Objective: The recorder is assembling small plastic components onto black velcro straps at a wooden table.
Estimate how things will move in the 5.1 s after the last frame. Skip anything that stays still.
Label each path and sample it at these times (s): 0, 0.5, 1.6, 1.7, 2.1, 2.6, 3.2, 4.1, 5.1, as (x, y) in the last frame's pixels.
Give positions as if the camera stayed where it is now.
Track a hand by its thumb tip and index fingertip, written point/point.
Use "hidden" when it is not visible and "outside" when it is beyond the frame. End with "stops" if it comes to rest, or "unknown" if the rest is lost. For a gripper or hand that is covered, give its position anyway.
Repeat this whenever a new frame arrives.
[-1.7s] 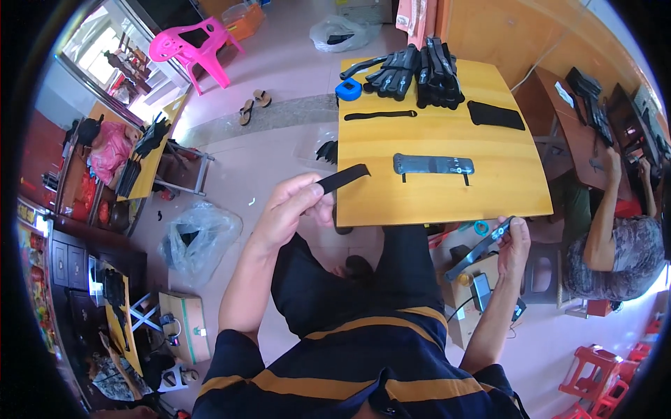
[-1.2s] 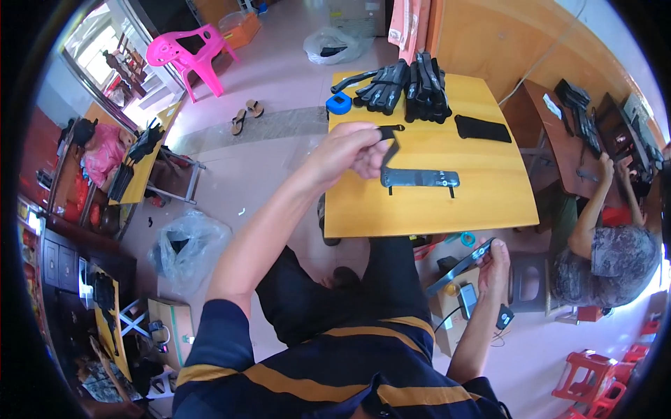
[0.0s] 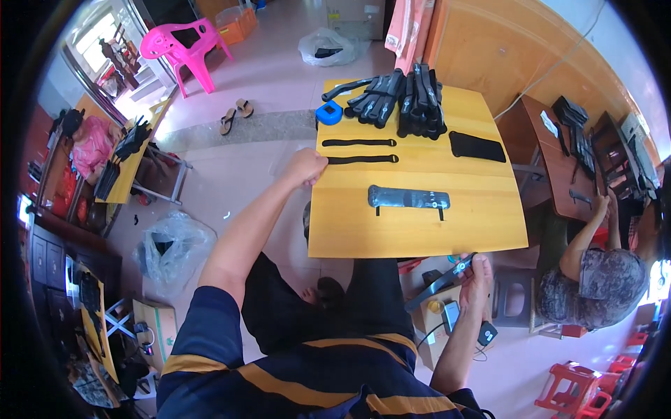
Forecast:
black velcro strap with white logo: (440, 282) (434, 281) (428, 278) (427, 278) (417, 275) (395, 296) (389, 294) (377, 288) (374, 292)
left hand: (324, 162)/(319, 173) (321, 164)/(319, 169) (369, 214)/(368, 190) (371, 214)/(369, 187) (389, 254)/(387, 236) (398, 288)/(405, 289) (382, 288)/(381, 290) (373, 294)/(369, 295) (369, 297)/(365, 300)
right hand: (479, 255)/(474, 256) (475, 250)/(470, 251) (466, 248)/(463, 249) (465, 247)/(462, 249) (448, 245)/(445, 247) (415, 272)/(417, 263) (392, 288)/(395, 281) (383, 296)/(385, 291) (379, 300)/(380, 295)

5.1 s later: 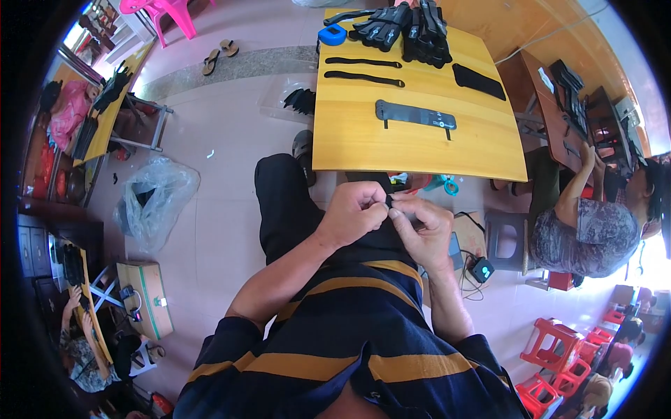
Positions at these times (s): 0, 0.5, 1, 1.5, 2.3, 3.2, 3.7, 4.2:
black velcro strap with white logo: (389, 203) (391, 233) (380, 234) (383, 224) (386, 213) (376, 204) (374, 206) (377, 229)
left hand: (383, 210)/(379, 213) (379, 211)/(375, 216) (378, 210)/(368, 214) (377, 204)/(373, 208) (377, 203)/(373, 206) (370, 206)/(371, 211) (370, 208)/(367, 214) (368, 206)/(365, 212)
right hand: (395, 211)/(396, 205) (390, 215)/(390, 210) (386, 208)/(384, 204) (387, 203)/(385, 195) (389, 202)/(389, 195) (381, 207)/(381, 201) stops

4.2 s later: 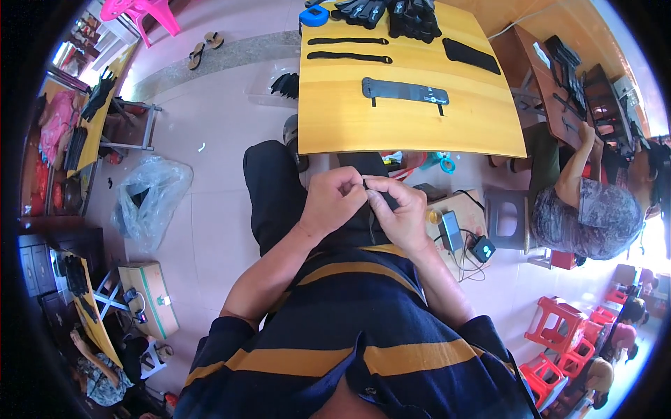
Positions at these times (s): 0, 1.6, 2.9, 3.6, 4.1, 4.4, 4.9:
black velcro strap with white logo: (369, 212) (369, 185) (363, 192) (365, 175) (472, 177) (401, 201) (389, 155)
black velcro strap: hidden hidden hidden (358, 173) (171, 149) (272, 135) (413, 119)
left hand: (358, 189)/(355, 195) (366, 184)/(358, 189) (363, 194)/(356, 196) (338, 173)/(337, 182) (159, 161)/(163, 169) (261, 139)/(262, 149) (384, 138)/(377, 119)
right hand: (370, 192)/(370, 183) (373, 186)/(373, 184) (368, 189)/(375, 192) (373, 171)/(375, 189) (524, 173)/(515, 184) (433, 165)/(433, 178) (414, 137)/(401, 154)

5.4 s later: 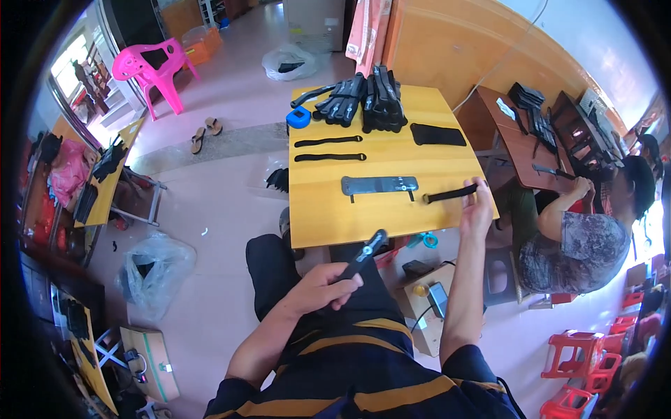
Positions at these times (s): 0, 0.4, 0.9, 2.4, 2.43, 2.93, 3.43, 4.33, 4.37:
black velcro strap with white logo: (358, 262) (342, 268) (360, 261) (349, 269) stops
black velcro strap: (451, 194) (461, 186) (452, 166) (444, 166) stops
left hand: (359, 282)/(357, 288) (340, 293)/(345, 295) (350, 279)/(361, 288) (343, 271)/(340, 271) stops
right hand: (481, 186)/(477, 177) (468, 191)/(483, 182) (440, 174)/(453, 163) (351, 261)/(348, 262) stops

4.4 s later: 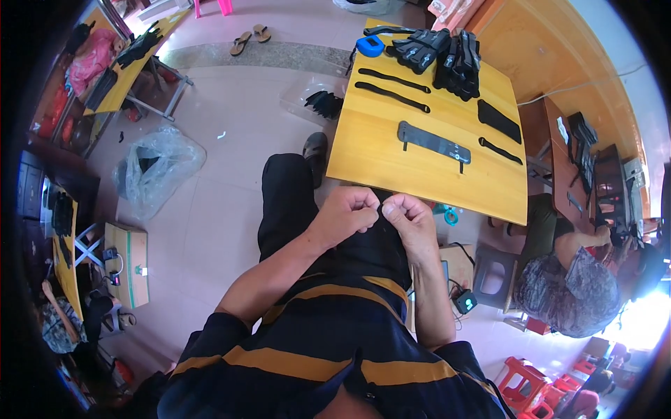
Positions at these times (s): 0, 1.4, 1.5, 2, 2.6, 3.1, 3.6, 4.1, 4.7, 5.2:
left hand: (374, 215)/(376, 216) (370, 217)/(363, 218) (370, 217)/(362, 219) (368, 214)/(360, 218) (369, 211)/(363, 213) (367, 211)/(363, 213) (367, 206)/(364, 209) (363, 208)/(362, 206) (367, 212)/(362, 213) (367, 211)/(363, 214)

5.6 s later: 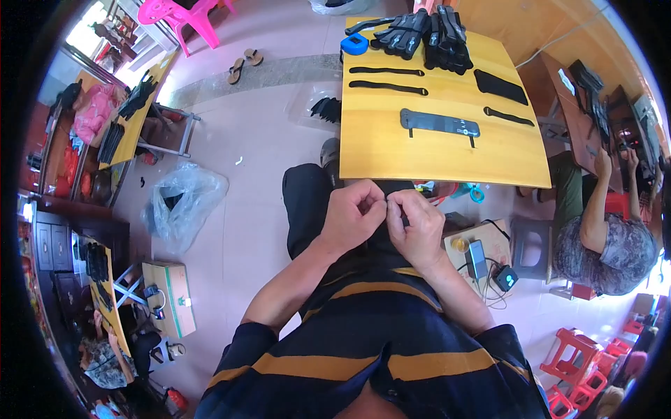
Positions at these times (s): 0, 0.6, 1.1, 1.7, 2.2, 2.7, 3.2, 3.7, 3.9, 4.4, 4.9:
black velcro strap with white logo: (386, 202) (385, 211) (380, 208) (382, 213) (377, 235) (378, 232) (373, 209) (437, 168) (525, 165) (519, 154) (511, 143)
black velcro strap: hidden hidden hidden hidden hidden hidden hidden (267, 163) (197, 194) (209, 214) (215, 211)
left hand: (380, 202)/(377, 205) (379, 207)/(375, 211) (378, 204)/(373, 209) (384, 203)/(380, 208) (389, 209)/(378, 212) (388, 199)/(382, 210) (370, 191)/(364, 206) (224, 166)/(225, 182) (175, 195)/(178, 208) (172, 211)/(176, 222) (177, 208)/(183, 222)
right hand: (392, 202)/(395, 199) (391, 208)/(394, 206) (386, 201)/(384, 203) (389, 198)/(389, 203) (392, 197)/(390, 209) (393, 195)/(388, 206) (381, 200)/(382, 210) (490, 172)/(479, 180) (564, 182)/(555, 189) (561, 150)/(556, 156) (542, 151)/(542, 157)

